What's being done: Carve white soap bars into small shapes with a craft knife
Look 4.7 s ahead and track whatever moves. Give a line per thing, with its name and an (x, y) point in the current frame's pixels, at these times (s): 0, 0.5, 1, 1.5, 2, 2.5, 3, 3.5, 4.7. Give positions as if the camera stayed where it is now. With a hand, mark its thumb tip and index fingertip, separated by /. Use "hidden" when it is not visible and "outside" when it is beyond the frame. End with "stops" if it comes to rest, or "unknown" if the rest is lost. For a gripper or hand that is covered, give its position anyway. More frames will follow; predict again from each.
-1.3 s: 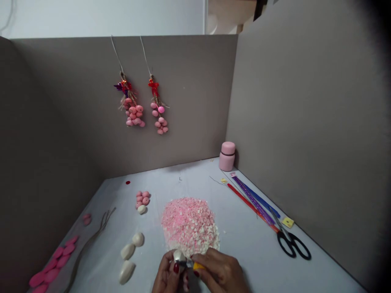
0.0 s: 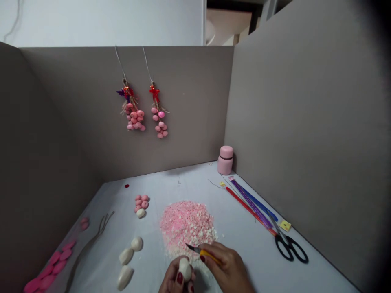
white soap piece: hidden hidden (181, 263) (180, 262) (180, 265) (180, 264) (180, 265) (180, 266) (184, 271)
yellow-handled craft knife: (205, 254) (199, 270) (203, 259) (199, 272) (206, 254) (197, 271) (202, 259) (198, 271) (206, 252)
right hand: (202, 254)/(196, 252) (197, 274)/(189, 268) (203, 261)/(194, 255) (198, 273)/(189, 269) (203, 258)/(195, 253) (197, 272)/(189, 268) (202, 259)/(194, 255) (198, 272)/(189, 266) (204, 257)/(196, 254)

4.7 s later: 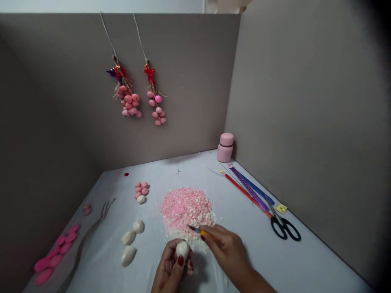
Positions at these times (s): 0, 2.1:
left hand: (182, 252)/(184, 243) (179, 249)/(184, 252)

